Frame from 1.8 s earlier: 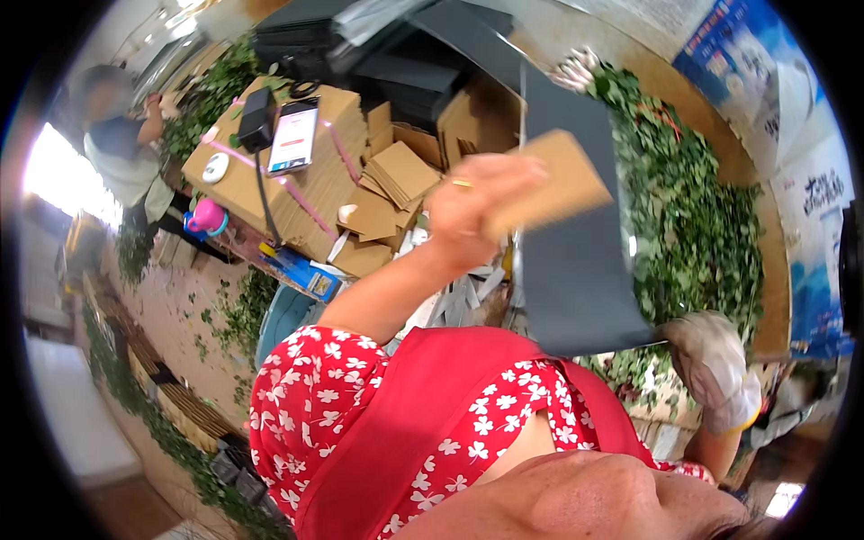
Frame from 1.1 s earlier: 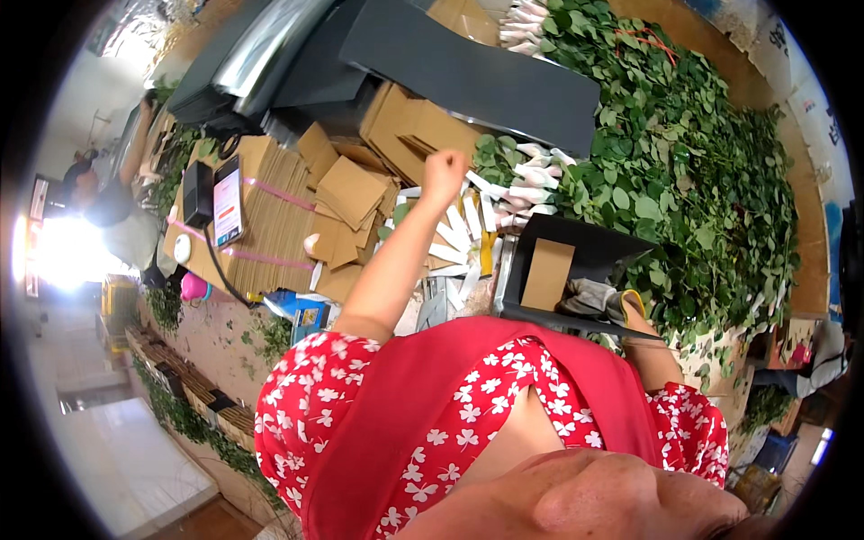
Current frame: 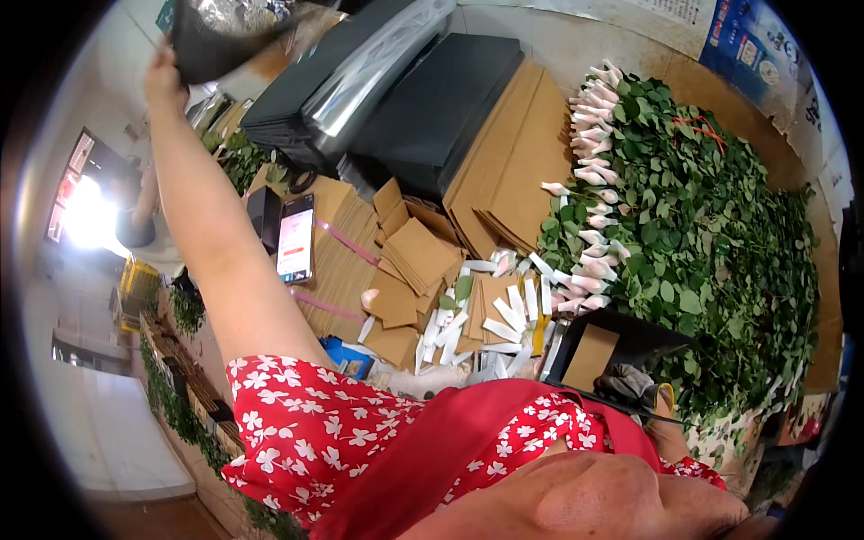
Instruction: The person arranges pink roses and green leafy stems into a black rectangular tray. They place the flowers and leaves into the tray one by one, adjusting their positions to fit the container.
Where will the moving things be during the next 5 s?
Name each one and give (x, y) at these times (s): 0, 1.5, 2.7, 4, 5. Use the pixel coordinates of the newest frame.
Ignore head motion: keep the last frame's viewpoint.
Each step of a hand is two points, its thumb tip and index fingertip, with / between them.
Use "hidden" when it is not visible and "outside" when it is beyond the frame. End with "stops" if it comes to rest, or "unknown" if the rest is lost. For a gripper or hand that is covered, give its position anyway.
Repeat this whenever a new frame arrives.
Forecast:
black corrugated sheet with clear film: (618, 358) (614, 359) (600, 370) (605, 372) (612, 354)
small brown cardboard rectangle: (590, 358) (591, 354) (657, 371) (576, 359) (575, 353)
left hand: (178, 39)/(183, 31) (470, 178)/(447, 167) (551, 375)/(565, 354) (547, 361)/(553, 348) (554, 380)/(586, 356)
right hand: (627, 398)/(632, 395) (626, 408)/(633, 410) (662, 391)/(664, 394) (583, 369)/(587, 382) (600, 388)/(600, 379)

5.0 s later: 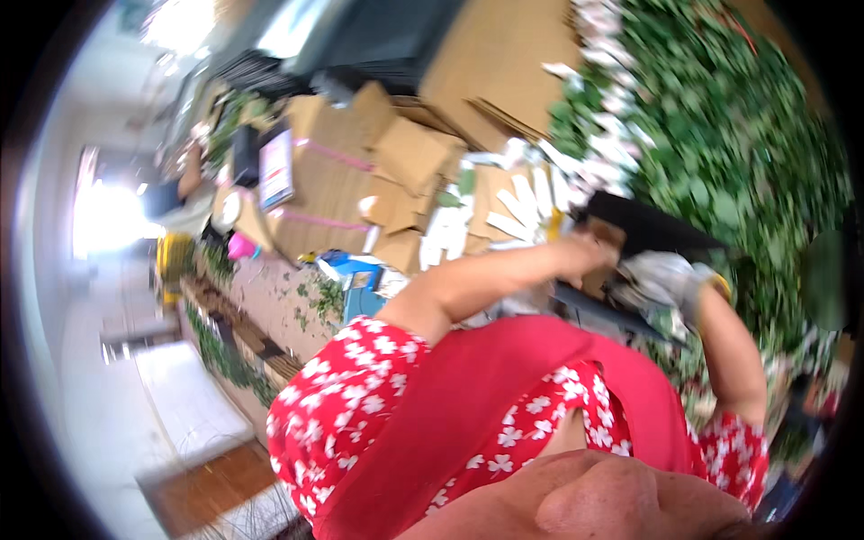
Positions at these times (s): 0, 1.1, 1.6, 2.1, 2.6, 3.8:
pink rose with leafy stem: hidden (682, 164) (629, 309) stops
bunch of pink roses with leafy stems: hidden hidden hidden (783, 202) (651, 280) (638, 287)
left hand: (576, 288)/(611, 261) (572, 291)/(594, 271) (572, 285)/(585, 269) (565, 292)/(582, 275) (569, 287)/(584, 276) (572, 274)/(590, 243)
right hand: (623, 299)/(624, 289) (741, 211)/(741, 199) (724, 244)/(724, 219) (809, 267)/(815, 235) (686, 309)/(681, 291) (752, 213)/(749, 183)

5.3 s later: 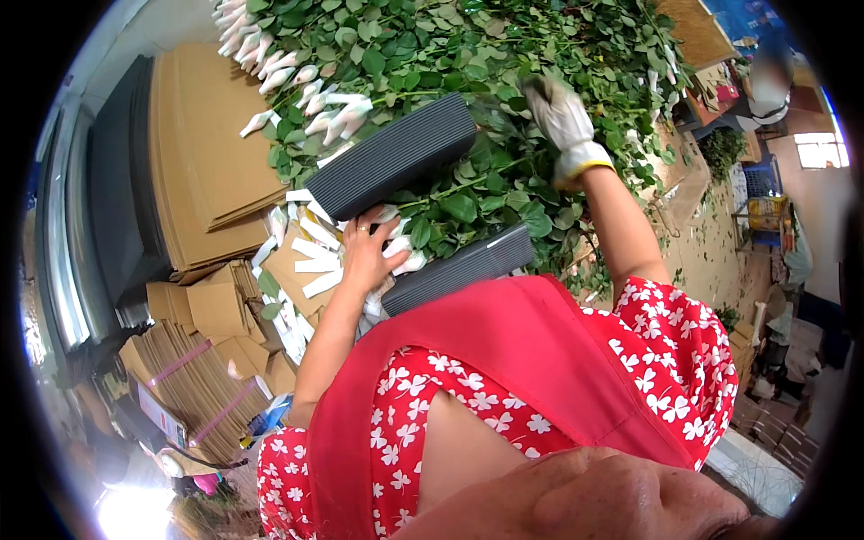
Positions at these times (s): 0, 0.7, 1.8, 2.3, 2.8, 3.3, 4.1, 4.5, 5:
black corrugated sheet with clear film: (425, 196) (425, 196) (425, 196) (425, 196) (425, 196) (425, 196) (425, 196) (428, 219) (418, 212)
left hand: (403, 253)/(398, 220) (401, 247)/(393, 217) (402, 248)/(391, 216) (390, 231)/(370, 222) (367, 220)/(366, 220) (402, 271)/(395, 268) (413, 270)/(400, 268) (420, 300)/(417, 269) (394, 280)/(393, 261)
right hand: (520, 101)/(517, 93) (570, 87)/(575, 74) (425, 227)/(412, 212) (445, 230)/(416, 228) (441, 237)/(413, 228) (435, 239)/(408, 232) (430, 235)/(407, 230) (444, 233)/(419, 232) (443, 163)/(422, 136)

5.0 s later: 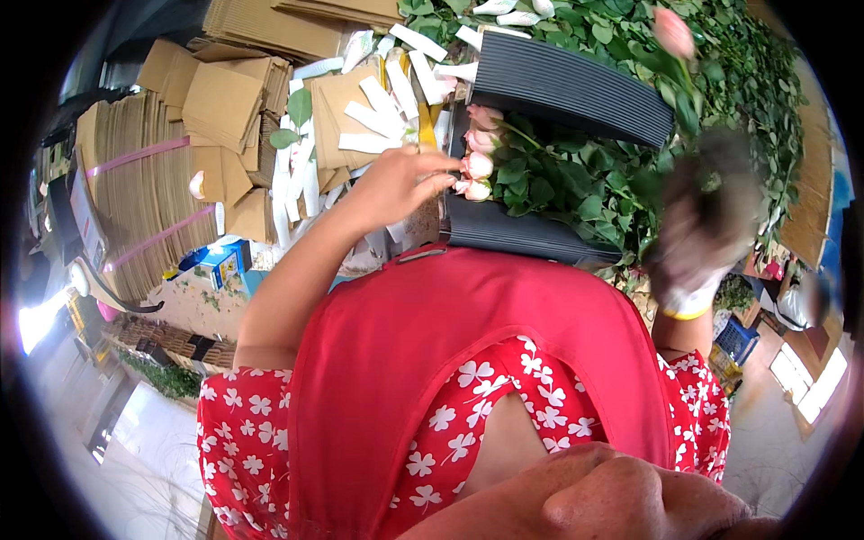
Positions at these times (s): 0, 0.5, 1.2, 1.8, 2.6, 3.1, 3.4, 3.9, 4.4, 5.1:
pink rose with bare bud: (686, 88) (585, 58) (585, 58) (585, 58) (672, 133) (517, 126) (514, 129) (521, 129) stops
left hand: (456, 195)/(466, 174) (479, 199)/(497, 160) (476, 193)/(491, 169) (483, 171)/(491, 147) (484, 154)/(497, 127) (483, 165)/(492, 139) (485, 165)/(492, 138) (488, 157)/(497, 128) (481, 180)/(490, 150) (474, 180)/(485, 151)
right hand: (643, 156)/(653, 119) (520, 197)/(520, 192) (507, 155)/(498, 136) (531, 155)/(532, 148) (671, 139)/(672, 128) (514, 121)/(516, 108) (511, 129)/(513, 101) (554, 189)/(539, 153) (631, 273)/(626, 254) (475, 196)/(505, 201)

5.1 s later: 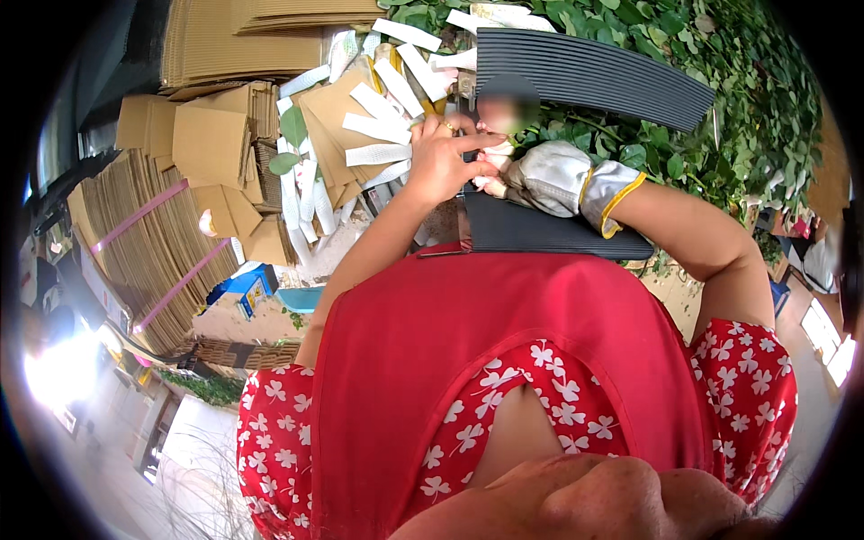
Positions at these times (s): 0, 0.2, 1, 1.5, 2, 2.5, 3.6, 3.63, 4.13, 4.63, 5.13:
black corrugated sheet: hidden hidden hidden hidden (501, 82) (564, 84) (571, 88) (575, 91) (589, 86) stops
small brown cardboard rectangle: hidden hidden hidden hidden hidden hidden (618, 250) (635, 242) (533, 155) (533, 138) (540, 156)
left hand: (492, 172)/(499, 140) (495, 174)/(500, 144) (486, 170)/(487, 142) (512, 167)/(515, 133) (469, 126)/(477, 129) (507, 183)/(526, 120) (509, 176)/(532, 115) (509, 177)/(532, 115) (462, 180)/(465, 150) (481, 187)/(525, 117) (500, 164)/(500, 158)
right hand: (496, 192)/(527, 190) (506, 191)/(526, 182) (583, 187)/(554, 142) unknown

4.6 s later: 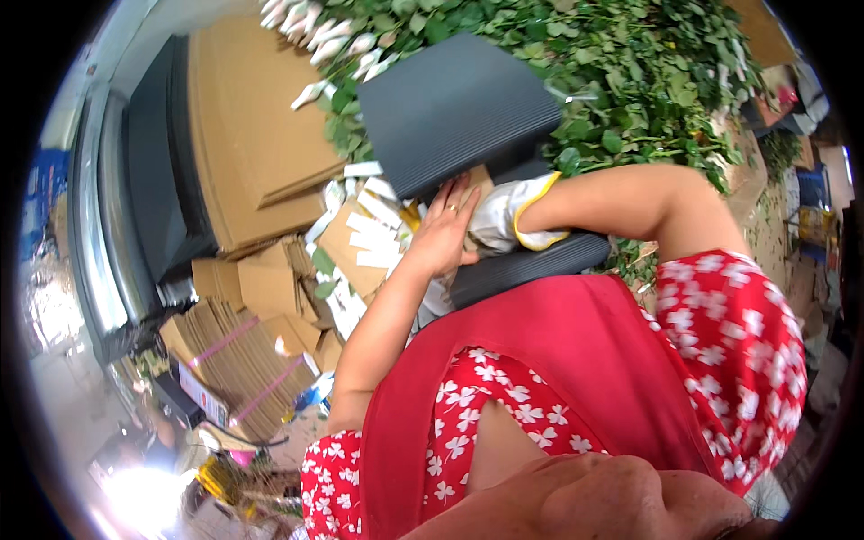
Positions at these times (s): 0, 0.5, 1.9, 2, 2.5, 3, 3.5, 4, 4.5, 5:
small brown cardboard rectangle: (470, 202) (484, 212) (478, 213) (469, 203) stops
leafy rose in white net sleeve: hidden hidden (587, 137) (567, 193) (548, 227) (541, 233) (531, 226) (541, 226) (546, 234) (536, 228)
leafy rose in white net sleeve: hidden hidden hidden hidden hidden hidden outside (541, 198) (545, 211) (540, 196)
leafy rose in white net sleeve: hidden hidden hidden hidden hidden hidden hidden hidden (418, 20) (428, 52)
left hand: (474, 256)/(476, 187) (476, 232)/(475, 227) (475, 219)/(483, 213) (456, 199)/(476, 198) (489, 263)/(498, 237) (485, 269)/(496, 245) (476, 251)/(481, 228) (475, 249)/(483, 223) (491, 270)/(498, 251) (482, 259)/(485, 243)
right hand: (508, 236)/(513, 224) (557, 111)/(542, 93) (673, 99)/(659, 86) (636, 161)/(619, 156) (552, 92)/(529, 66) (515, 29)/(501, 11) outside (610, 182)/(594, 171) (466, 20)/(454, 13) (483, 43)/(471, 30)

